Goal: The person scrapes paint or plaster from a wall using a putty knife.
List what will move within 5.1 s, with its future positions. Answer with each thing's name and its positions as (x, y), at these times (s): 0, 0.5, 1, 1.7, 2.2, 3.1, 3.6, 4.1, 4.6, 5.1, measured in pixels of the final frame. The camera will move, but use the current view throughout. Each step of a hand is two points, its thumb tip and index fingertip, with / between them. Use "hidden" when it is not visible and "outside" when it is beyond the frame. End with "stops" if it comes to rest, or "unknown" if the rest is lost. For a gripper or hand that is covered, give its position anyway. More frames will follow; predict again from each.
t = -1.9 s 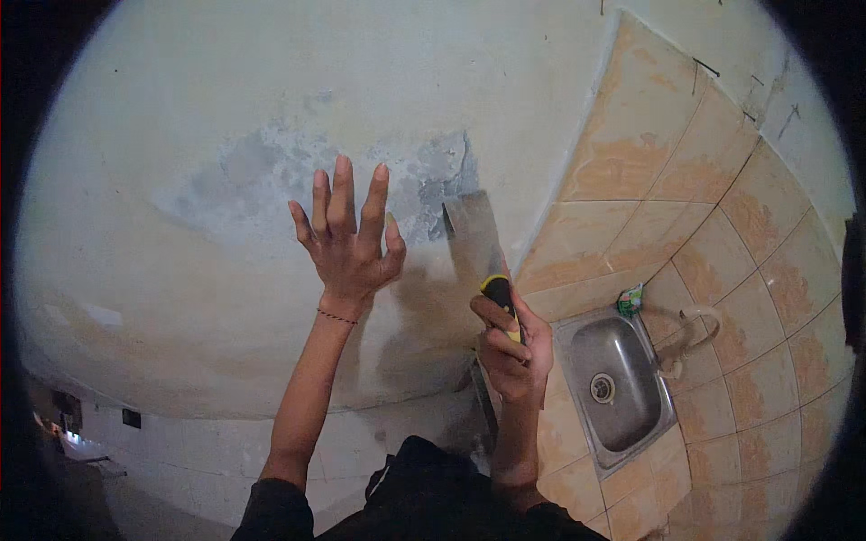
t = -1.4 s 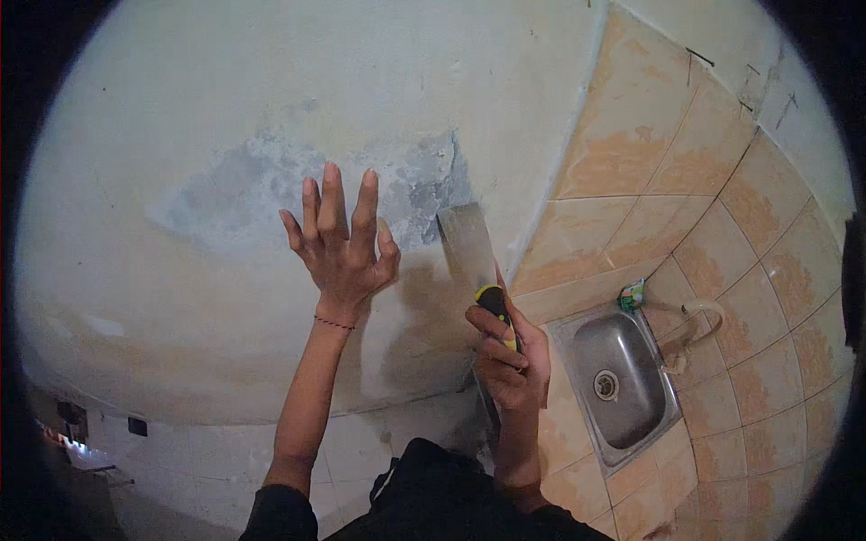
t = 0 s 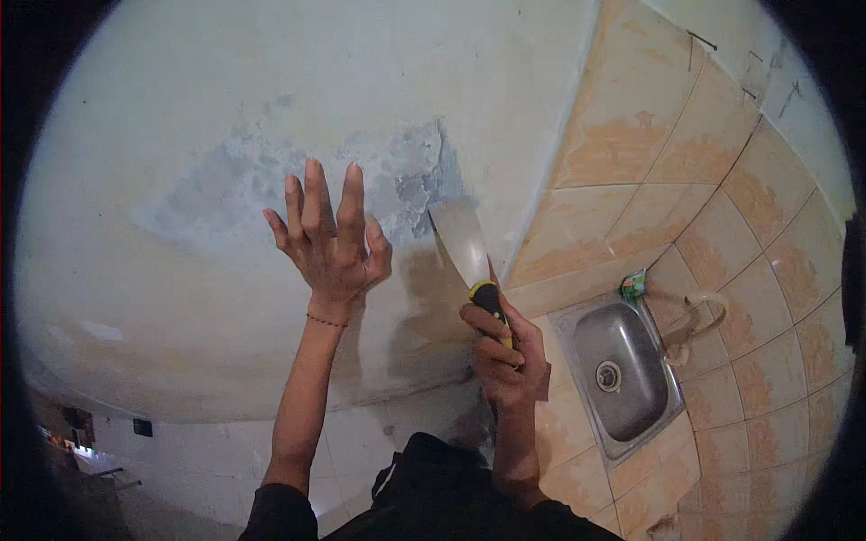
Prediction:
right hand: (504, 296)/(488, 275) (503, 299)/(485, 274) (505, 292)/(499, 295) (481, 302)/(489, 262) (477, 300)/(476, 257) (481, 299)/(476, 257) (484, 296)/(477, 257) (483, 297)/(476, 259) (474, 296)/(473, 253) (470, 297)/(470, 253)

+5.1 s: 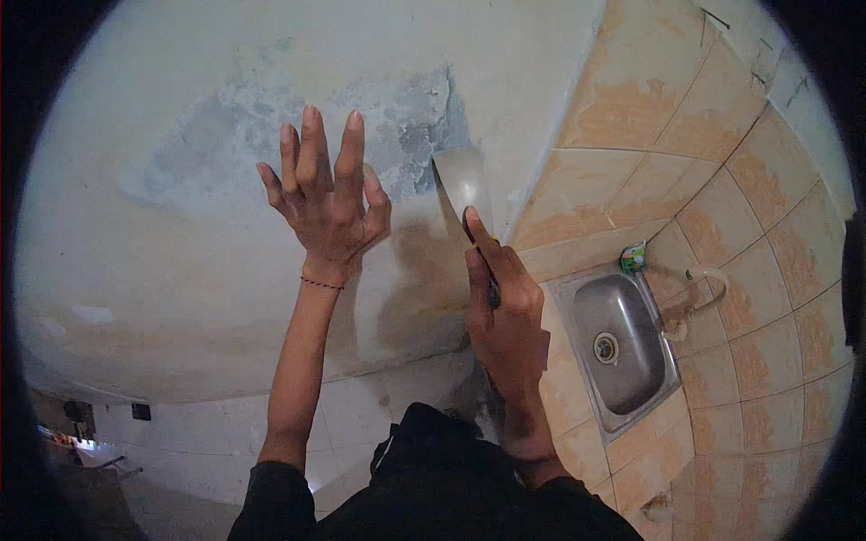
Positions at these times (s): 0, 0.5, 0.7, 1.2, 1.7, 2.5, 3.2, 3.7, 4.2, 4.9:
right hand: (474, 256)/(476, 209) (473, 256)/(476, 207) (474, 255)/(478, 206) (473, 254)/(476, 209) (506, 251)/(487, 247) (503, 249)/(499, 265) (501, 253)/(500, 273) (503, 251)/(497, 274) (500, 253)/(495, 263) (500, 252)/(497, 272)

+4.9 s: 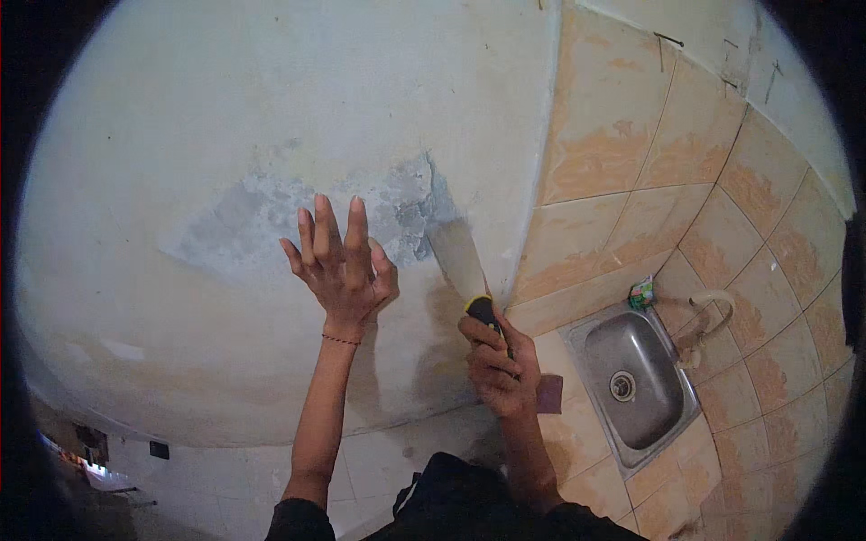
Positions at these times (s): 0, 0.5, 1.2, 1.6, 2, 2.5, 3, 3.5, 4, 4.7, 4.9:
putty knife with black and yellow handle: (475, 296) (478, 294) (480, 295) (488, 307) (475, 294) (497, 284) stops
right hand: (498, 306)/(494, 324) (505, 303)/(497, 318) (500, 307)/(498, 319) (502, 317)/(485, 285) (473, 318)/(474, 282) (483, 309)/(481, 265) (493, 313)/(482, 267) (485, 315)/(481, 268) (491, 313)/(480, 269) (486, 306)/(483, 263) (485, 310)/(481, 267)

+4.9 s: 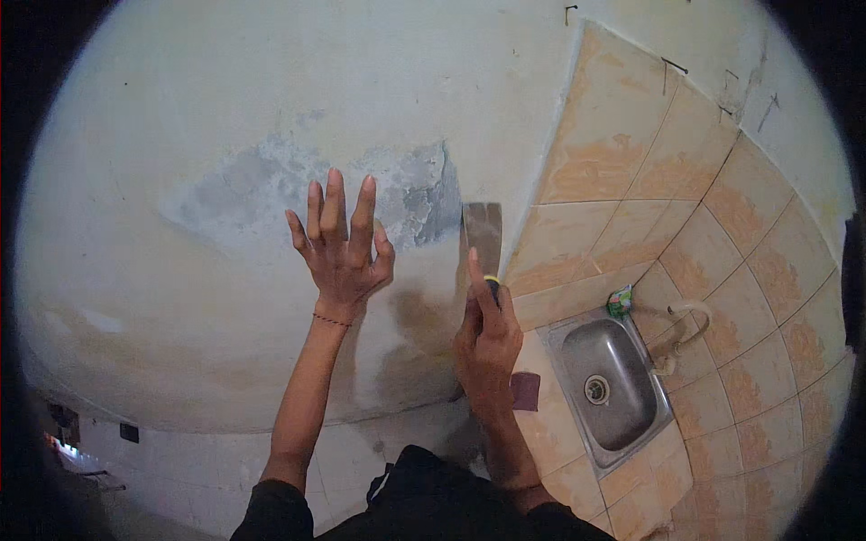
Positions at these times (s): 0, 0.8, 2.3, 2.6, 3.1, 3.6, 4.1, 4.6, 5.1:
putty knife with black and yellow handle: (487, 276) (509, 282) (476, 286) (473, 280) stops
right hand: (475, 300)/(475, 257) (509, 295)/(506, 255) (498, 293)/(488, 297) (495, 291)/(476, 272) (496, 290)/(478, 271) (499, 291)/(478, 273) (497, 289)/(476, 269) (500, 285)/(477, 252) (500, 286)/(477, 253)

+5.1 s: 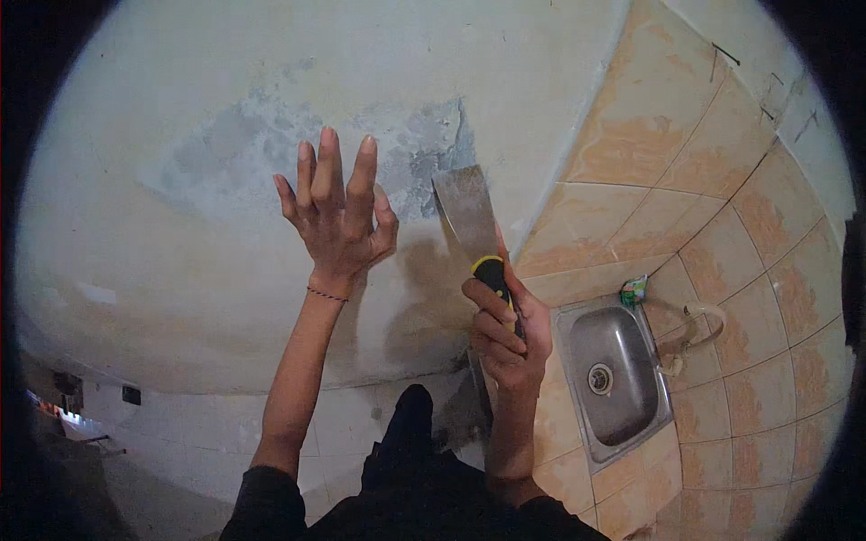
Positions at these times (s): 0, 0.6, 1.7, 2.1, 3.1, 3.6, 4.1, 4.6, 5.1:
right hand: (512, 270)/(489, 230) (510, 267)/(489, 229) (513, 262)/(483, 223) (529, 271)/(508, 235) (507, 271)/(486, 234) (515, 262)/(498, 235) (513, 264)/(508, 274) (511, 264)/(483, 222) (509, 262)/(508, 275)

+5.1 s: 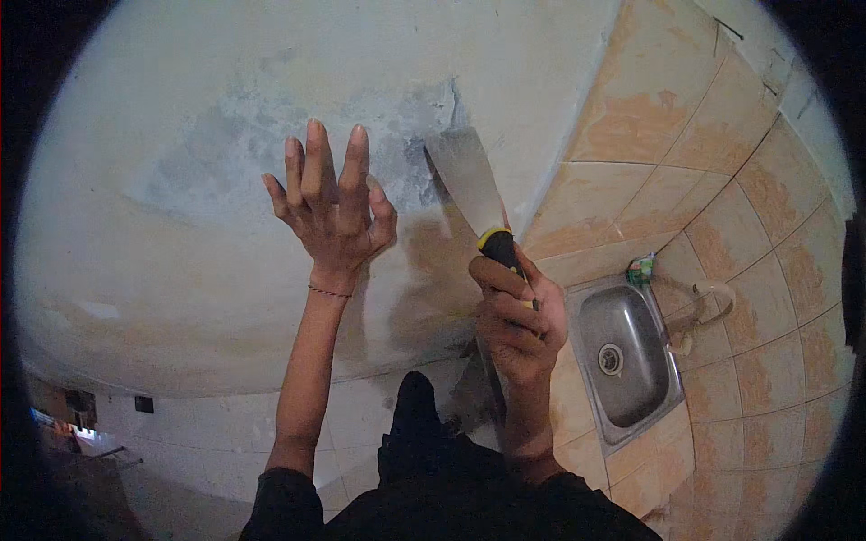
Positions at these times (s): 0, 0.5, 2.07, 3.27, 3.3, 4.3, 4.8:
putty knife with black and yellow handle: (492, 231) (492, 230) (478, 273) (483, 238) (483, 236) (488, 225) (490, 228)
right hand: (519, 247)/(519, 261) (518, 240)/(519, 263) (471, 297)/(472, 243) (517, 255)/(491, 203) (517, 252)/(491, 200) (522, 244)/(496, 212) (526, 248)/(500, 212)

